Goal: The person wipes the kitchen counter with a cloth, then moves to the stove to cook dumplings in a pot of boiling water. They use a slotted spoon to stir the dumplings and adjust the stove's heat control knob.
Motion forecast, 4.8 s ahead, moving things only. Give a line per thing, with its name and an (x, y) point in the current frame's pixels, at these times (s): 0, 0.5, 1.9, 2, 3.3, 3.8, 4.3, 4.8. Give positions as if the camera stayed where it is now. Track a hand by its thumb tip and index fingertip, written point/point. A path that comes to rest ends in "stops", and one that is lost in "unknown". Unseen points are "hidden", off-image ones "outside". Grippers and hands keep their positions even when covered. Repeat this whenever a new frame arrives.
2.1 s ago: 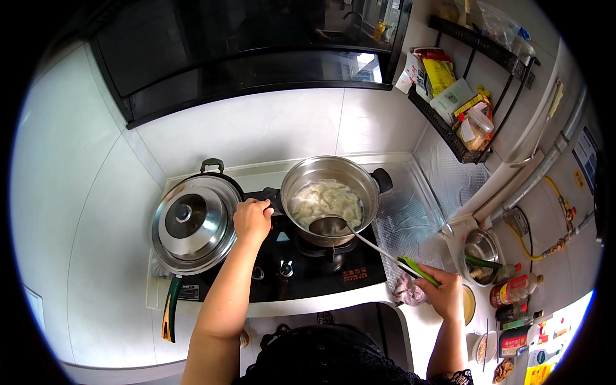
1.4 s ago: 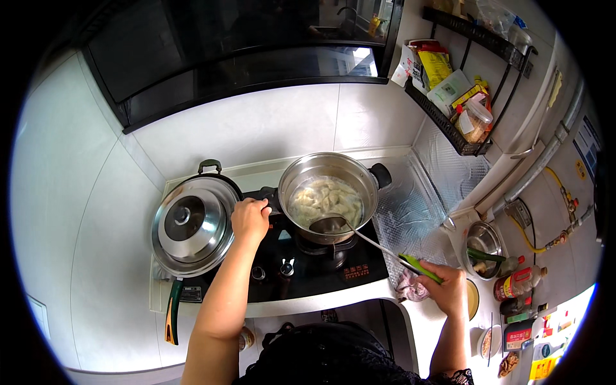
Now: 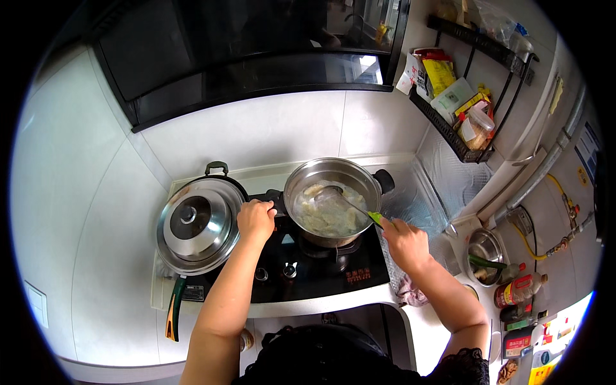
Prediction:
metal ladle with green handle: (357, 208) (374, 216) (354, 200) (355, 196) (377, 223) (366, 221) (357, 210) (382, 195)
right hand: (388, 234)/(385, 220) (417, 240)/(415, 220) (386, 232)/(386, 217) (388, 230)/(388, 215) (425, 230)/(411, 221) (409, 233)/(396, 223) (390, 234)/(387, 222) (427, 224)/(426, 207)

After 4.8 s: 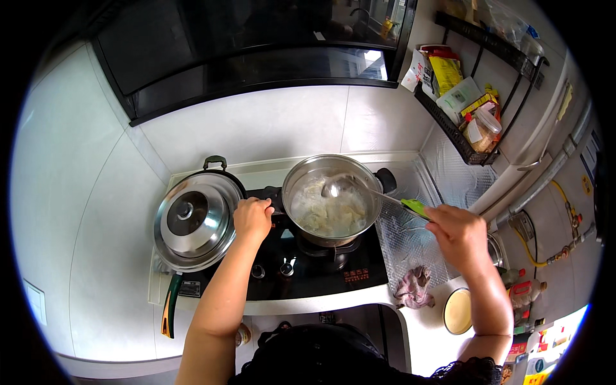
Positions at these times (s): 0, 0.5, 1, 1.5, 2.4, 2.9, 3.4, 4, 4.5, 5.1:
metal ladle with green handle: (383, 196) (370, 220) (336, 223) (333, 213) (372, 230) (356, 229) (349, 214) (382, 226) (372, 218) (354, 212)
left hand: (270, 209)/(269, 201) (270, 207)/(269, 201) (270, 212)/(269, 209) (344, 247)/(340, 229) (375, 248)/(372, 226) (370, 249)/(363, 228) (367, 242)/(358, 220) (396, 250)/(395, 219) (392, 238)/(385, 216) (374, 241)/(364, 215)
right hand: (429, 228)/(428, 210) (416, 226)/(411, 210) (374, 244)/(364, 231) (370, 244)/(362, 223) (422, 241)/(412, 227) (400, 249)/(386, 234) (391, 245)/(379, 224) (431, 235)/(420, 222) (414, 229)/(400, 218) (388, 238)/(380, 223)

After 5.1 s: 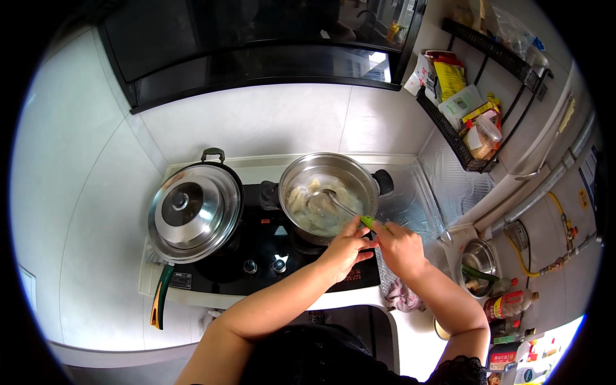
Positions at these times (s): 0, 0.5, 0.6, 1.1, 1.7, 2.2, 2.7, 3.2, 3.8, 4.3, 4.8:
metal ladle with green handle: (350, 212) (347, 221) (351, 224) (364, 216) (344, 209) (354, 221) (371, 217) (370, 227) (364, 230) (352, 216) (359, 211)
left hand: (369, 242)/(360, 216) (366, 247)/(357, 223) (370, 246)/(361, 224) (381, 244)/(372, 219) (362, 236)/(351, 212) (372, 248)/(363, 222) (390, 261)/(387, 221) (389, 263)/(388, 222) (379, 256)/(379, 225) (370, 249)/(364, 219) (375, 252)/(372, 218)
right hand: (383, 239)/(376, 224) (380, 244)/(372, 227) (386, 246)/(378, 228) (399, 245)/(390, 228) (371, 232)/(367, 218) (388, 245)/(380, 229) (409, 252)/(409, 231) (413, 246)/(411, 227) (398, 243)/(391, 233) (384, 242)/(380, 227) (394, 246)/(396, 229)

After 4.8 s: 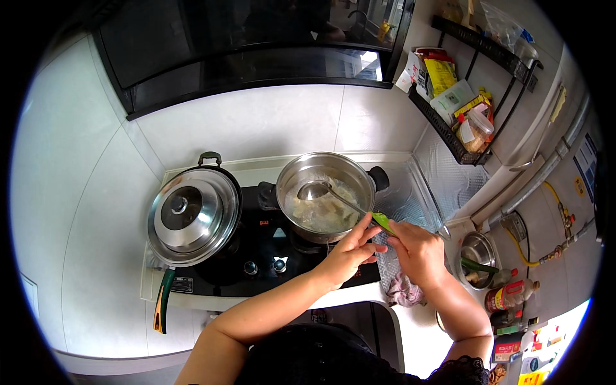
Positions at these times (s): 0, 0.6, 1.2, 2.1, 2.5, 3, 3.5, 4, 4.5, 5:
metal ladle with green handle: (355, 207) (372, 227) (364, 213) (350, 205) (361, 227) (351, 225) (349, 205) (357, 211) (356, 221) (350, 237)
left hand: (373, 246)/(369, 214) (385, 258)/(384, 220) (377, 244)/(373, 213) (371, 247)/(367, 211) (379, 257)/(379, 223) (370, 256)/(364, 224) (369, 254)/(365, 217) (372, 267)/(373, 231) (366, 278)/(369, 245) (354, 285)/(359, 254)
right hand: (392, 240)/(393, 223) (414, 236)/(406, 225) (398, 238)/(389, 219) (392, 232)/(390, 214) (405, 239)/(399, 223) (383, 242)/(381, 228) (383, 244)/(384, 227) (385, 263)/(390, 248) (381, 279)/(387, 267) (365, 301)/(373, 289)

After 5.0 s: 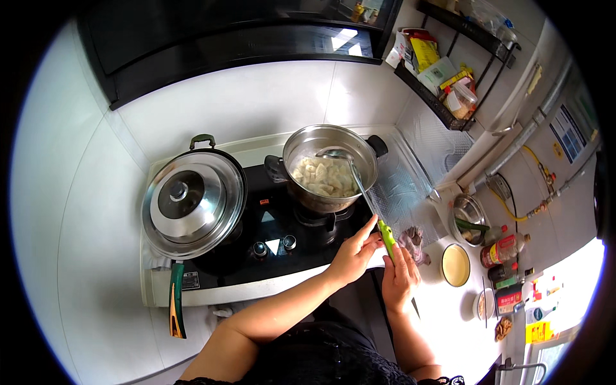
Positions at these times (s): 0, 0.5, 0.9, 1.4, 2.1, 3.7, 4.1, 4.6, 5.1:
metal ladle with green handle: (367, 198) (369, 194) (375, 188) (366, 204) (365, 208) (330, 207) (334, 203) stops
left hand: (375, 244)/(375, 215) (368, 242)/(374, 219) (374, 237)/(380, 215) (368, 243)/(373, 222) (318, 242)/(313, 235) (297, 240)/(287, 232) stops
right hand: (389, 258)/(396, 244) (371, 264)/(391, 237) (377, 249)/(394, 228) (377, 251)/(385, 230) (382, 252)/(382, 237) (322, 237)/(328, 234) (325, 237)/(331, 230) (328, 237)/(335, 233) (330, 237)/(335, 235)

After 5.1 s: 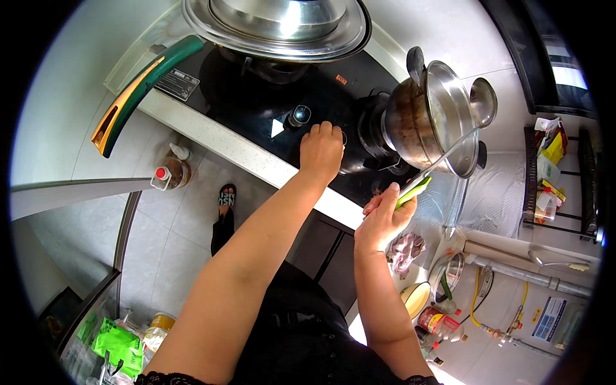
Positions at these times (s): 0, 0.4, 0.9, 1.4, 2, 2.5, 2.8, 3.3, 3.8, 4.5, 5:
metal ladle with green handle: (438, 162) (450, 172) (461, 199) (466, 200) (458, 186) (446, 180) (448, 183) (438, 187) (422, 198) (422, 177) (426, 176)
round stove control knob: (339, 140) (340, 141) (360, 147) (360, 147) (330, 139) (326, 139) (328, 139) (358, 150) (341, 143) (339, 136) (340, 143)
right hand: (398, 183)/(399, 185) (407, 199)/(412, 197) (428, 247)/(434, 242) (455, 257)/(460, 245) (451, 234)/(452, 223) (432, 232)/(436, 223) (427, 229)/(437, 220) (399, 202)/(419, 204) (389, 200)/(410, 201) (383, 182)/(403, 183) (383, 190)/(403, 191)

